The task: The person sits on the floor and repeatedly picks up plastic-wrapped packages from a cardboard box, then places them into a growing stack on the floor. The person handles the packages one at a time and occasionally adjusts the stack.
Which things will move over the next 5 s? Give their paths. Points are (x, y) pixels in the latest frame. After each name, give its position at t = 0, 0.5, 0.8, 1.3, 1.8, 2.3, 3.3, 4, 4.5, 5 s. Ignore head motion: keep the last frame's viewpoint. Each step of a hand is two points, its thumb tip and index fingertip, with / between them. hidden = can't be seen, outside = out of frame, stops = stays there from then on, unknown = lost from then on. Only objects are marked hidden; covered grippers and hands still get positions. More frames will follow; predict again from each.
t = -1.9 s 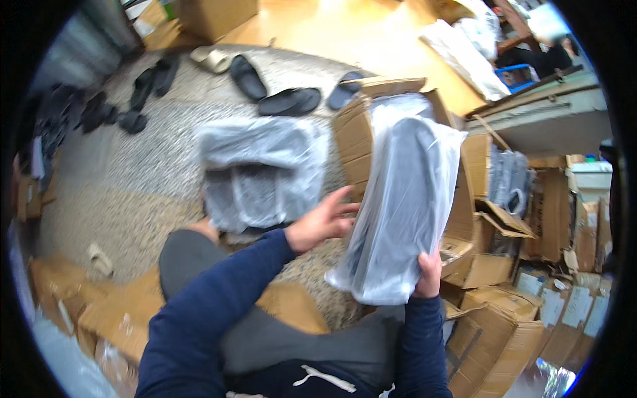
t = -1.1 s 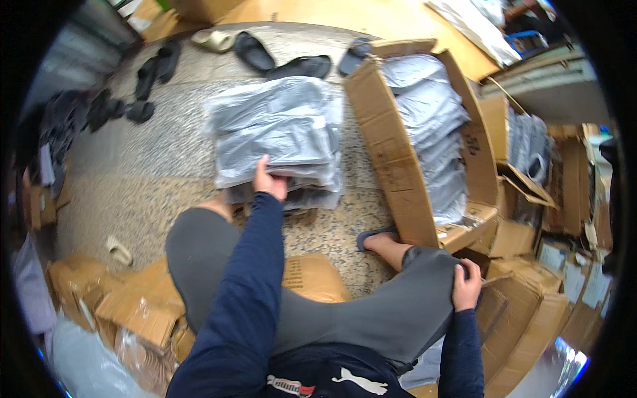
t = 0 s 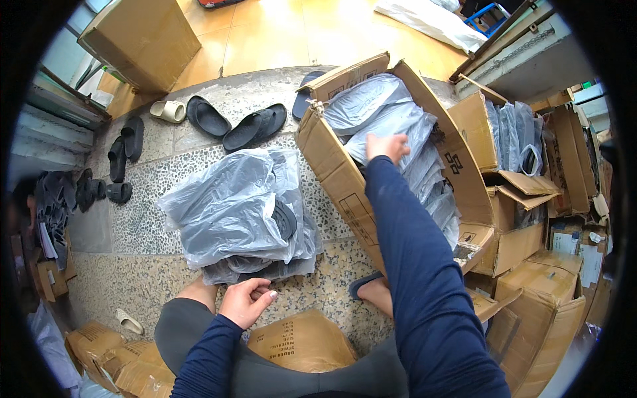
plastic-wrapped black slippers: (388, 129) (408, 151) (302, 326) (288, 304) (286, 297) (278, 346) (241, 291) (262, 311) (239, 274) (253, 273)
plastic-wrapped black slippers: (418, 144) (418, 144) (418, 144) (418, 144) (413, 137) (289, 325) (244, 281) (271, 299) (248, 264) (257, 264)
left hand: (273, 294)/(268, 284) (283, 289)/(277, 277) (310, 311)/(316, 286) (292, 316)/(292, 297) (311, 294)/(299, 277) (305, 311)/(310, 285) (250, 282)/(256, 276) (249, 307)/(243, 292) (209, 258)/(192, 252) (214, 259)/(208, 255)
right hand: (367, 134)/(407, 143) (427, 185)/(419, 180) (382, 306)/(378, 297) (399, 171)/(406, 183) (423, 139)/(439, 145) (351, 329)/(353, 294) (293, 296)/(296, 265) (310, 266)/(305, 260) (291, 256)/(287, 252) (287, 254)/(296, 251)

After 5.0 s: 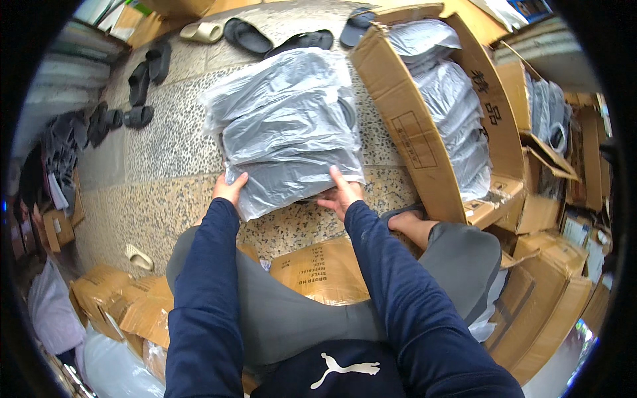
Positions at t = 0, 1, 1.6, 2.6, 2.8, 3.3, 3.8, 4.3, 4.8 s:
long open cardboard box: (443, 119) (449, 141) (451, 112) (442, 115) stops
bunch of plastic-wrapped black slippers: hidden (467, 170) (467, 170) (467, 170) (455, 171) (454, 163) (452, 166) (452, 167) (460, 162)
left hand: (244, 174)/(236, 172) (180, 249)/(155, 235) (203, 246)/(190, 227) (185, 269)/(178, 251) (190, 257)/(181, 241) (192, 248)/(181, 230) (191, 248)/(182, 231) (191, 255)/(180, 239) (189, 253)/(180, 235)
right hand: (331, 167)/(336, 169) (425, 190)/(429, 177) (435, 182)/(433, 171) (469, 169)/(474, 176) (447, 167)/(469, 181) (446, 155)/(465, 172) (451, 159)/(454, 175) (459, 162)/(445, 167) (456, 160)/(455, 162)

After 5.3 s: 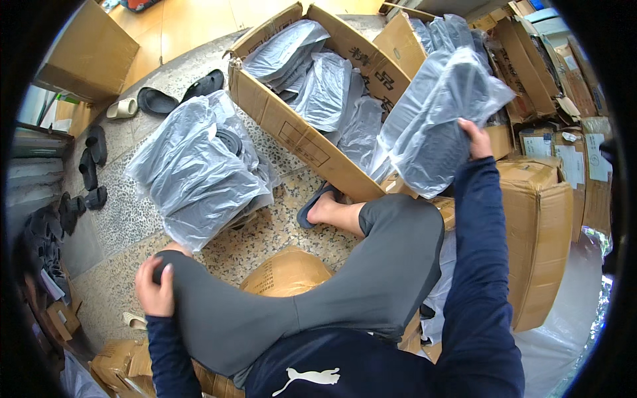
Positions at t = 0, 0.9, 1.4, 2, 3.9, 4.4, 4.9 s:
bunch of plastic-wrapped black slippers: (446, 121) (282, 309) (253, 308) (265, 263) (172, 183) (184, 172) (165, 184)
plastic-wrapped black slippers: hidden hidden (300, 220) (325, 231) (335, 62) (334, 101) (334, 101)
left hand: (167, 271)/(158, 261) (250, 277)/(280, 240) (231, 256)/(262, 225) (256, 231)/(274, 221) (149, 208)/(131, 202) (183, 200)/(175, 190) (133, 214)/(134, 206)
right hand: (462, 121)/(455, 118) (320, 308)/(337, 223) (288, 315)/(308, 240) (343, 272)/(346, 224) (334, 80)/(339, 81) (216, 169)/(226, 147) (366, 143)/(378, 154)

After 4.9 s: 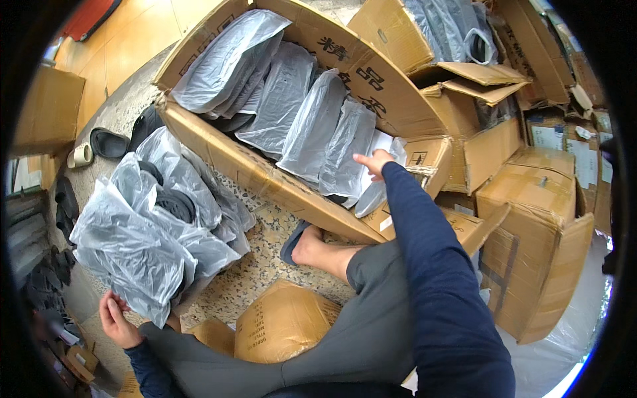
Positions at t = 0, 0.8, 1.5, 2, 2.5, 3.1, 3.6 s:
plastic-wrapped black slippers: (313, 124) (338, 114) (297, 95) (302, 107) (155, 297) (165, 338) (212, 368)
bunch of plastic-wrapped black slippers: (347, 149) (350, 154) (343, 140) (359, 146) (399, 174) (378, 283) outside
left hand: (110, 301)/(109, 289) (324, 138)/(310, 128) (303, 124)/(269, 113) (305, 121)/(288, 117) (152, 293)/(161, 257) (161, 341)/(157, 317) (229, 348)/(182, 337)
right hand: (354, 155)/(370, 163) (354, 149)/(358, 162) (341, 146)/(345, 150) (351, 155)/(360, 159) (428, 153)/(428, 147) (436, 238)/(418, 231) (359, 381)/(332, 326)

